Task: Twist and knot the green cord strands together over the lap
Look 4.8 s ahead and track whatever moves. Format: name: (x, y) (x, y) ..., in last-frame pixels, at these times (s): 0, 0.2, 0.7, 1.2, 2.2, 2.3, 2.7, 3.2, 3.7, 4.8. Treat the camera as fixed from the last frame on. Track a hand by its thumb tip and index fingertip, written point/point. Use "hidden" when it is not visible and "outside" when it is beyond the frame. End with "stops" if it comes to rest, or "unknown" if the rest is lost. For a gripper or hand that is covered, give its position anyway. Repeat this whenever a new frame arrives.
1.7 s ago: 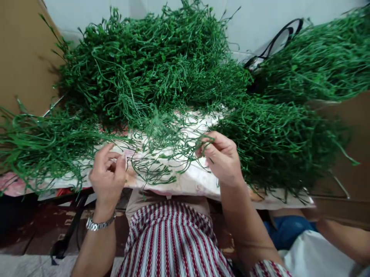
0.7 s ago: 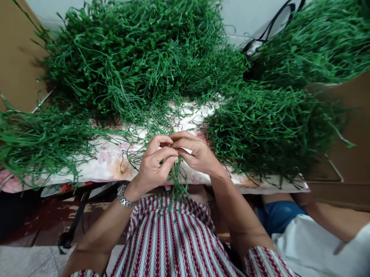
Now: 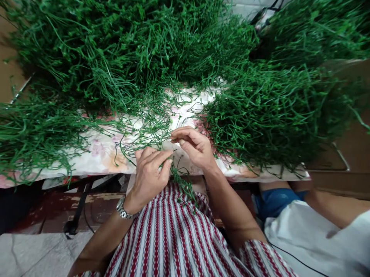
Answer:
small bunch of green strands: (180, 177) (179, 175) (181, 165) (181, 172) (179, 177) (177, 179) (174, 180) (175, 180) (176, 177) (164, 197)
left hand: (169, 160)/(173, 155) (168, 155)/(172, 154) (166, 143)/(171, 142) (173, 156)/(177, 153) (168, 156)/(171, 159) (169, 157)/(172, 160) (168, 158)/(171, 161) (169, 157)/(172, 161) (166, 158)/(171, 161) (163, 165)/(165, 176)
right hand: (181, 141)/(174, 137) (185, 142)/(176, 139) (184, 157)/(178, 151) (181, 154)/(176, 150) (178, 156)/(172, 152) (175, 158)/(172, 150) (175, 160)/(173, 158) (174, 159)/(176, 159) (176, 159)/(175, 158) (175, 171)/(179, 178)

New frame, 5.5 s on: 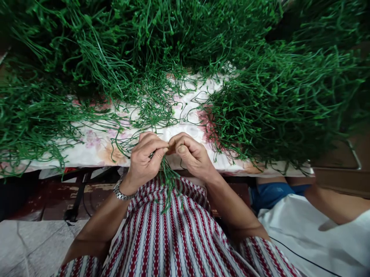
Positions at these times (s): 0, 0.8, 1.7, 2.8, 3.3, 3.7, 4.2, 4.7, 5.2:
small bunch of green strands: (168, 175) (168, 174) (168, 175) (160, 172) (163, 172) (158, 178) (157, 185) (137, 182) (157, 173)
left hand: (166, 147)/(169, 149) (158, 149)/(166, 144) (164, 154)/(163, 163) (160, 154)/(156, 160) (159, 152)/(160, 161) (164, 163)/(161, 168) (165, 167)/(161, 173) (153, 160)/(155, 162) (153, 146)/(158, 147)
right hand: (177, 147)/(176, 155) (168, 152)/(167, 156) (172, 158)/(171, 164) (164, 151)/(166, 157) (165, 153)/(172, 160) (166, 161)/(167, 167) (169, 165)/(167, 171) (193, 161)/(193, 172) (174, 141)/(168, 143)

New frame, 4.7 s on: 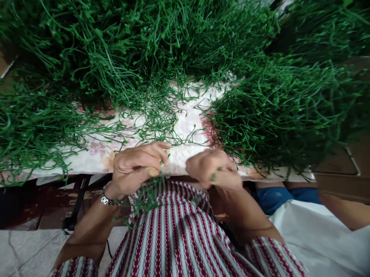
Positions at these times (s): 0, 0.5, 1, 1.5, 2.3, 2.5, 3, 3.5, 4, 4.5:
small bunch of green strands: (149, 194) (168, 184) (177, 173) (175, 178) (175, 182) (175, 184) (176, 181) (175, 179) (174, 161) (171, 164)
left hand: (164, 172)/(165, 173) (163, 156)/(167, 157) (167, 168)/(169, 158) (164, 165)/(172, 165) (163, 167)/(167, 173) (162, 171)/(163, 183) (165, 166)/(164, 177) (162, 170)/(161, 183) (161, 174)/(157, 189) (160, 163)/(162, 169)
right hand: (204, 173)/(202, 183) (182, 150)/(175, 152) (177, 160)/(177, 160) (177, 164)/(175, 166) (172, 169)/(175, 170) (172, 177)/(176, 176) (174, 173)/(176, 173) (174, 175)/(180, 177) (173, 186)/(180, 182) (167, 170)/(168, 164)

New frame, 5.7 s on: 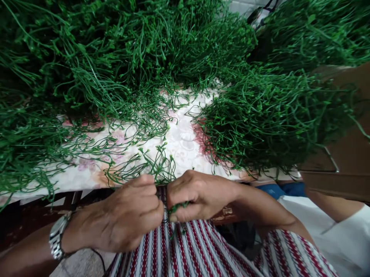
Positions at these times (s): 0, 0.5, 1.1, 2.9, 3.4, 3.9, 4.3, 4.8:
small bunch of green strands: (161, 174) (158, 165) (155, 170) (158, 169) (165, 156) (172, 166) (165, 162) (168, 163)
left hand: (144, 208)/(152, 221) (154, 182)/(150, 197) (151, 195)/(148, 213) (144, 172)/(148, 182) (151, 155)/(154, 161) (153, 159)/(157, 162) (150, 164)/(157, 157) (163, 166)/(172, 162)
right hand: (172, 220)/(179, 214) (165, 199)/(172, 189) (168, 209)/(177, 199) (235, 154)/(228, 161) (364, 68)/(361, 56) (218, 161)/(209, 153) (183, 164)/(178, 154) (173, 171)/(169, 159)

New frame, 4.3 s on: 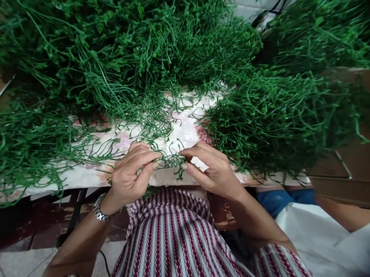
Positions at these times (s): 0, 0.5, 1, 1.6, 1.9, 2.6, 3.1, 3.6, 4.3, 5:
small bunch of green strands: (169, 162) (171, 163) (174, 169) (171, 162) (170, 163) (169, 163) (166, 159) (164, 166) (167, 165) (166, 162)
left hand: (153, 163)/(160, 157) (166, 166)/(176, 162) (164, 168)/(165, 172) (165, 162)/(165, 160) (164, 159)/(167, 160) (166, 161)/(166, 162) (162, 168)/(166, 175) (153, 172)/(159, 182) (162, 159)/(165, 164) (157, 170)/(165, 179)
right hand: (186, 165)/(181, 155) (176, 171)/(172, 159) (184, 184)/(169, 162) (181, 161)/(177, 155) (180, 162)/(174, 158) (177, 170)/(173, 162) (172, 172)/(174, 171) (180, 176)/(183, 178) (169, 162)/(168, 158) (169, 177)/(171, 180)

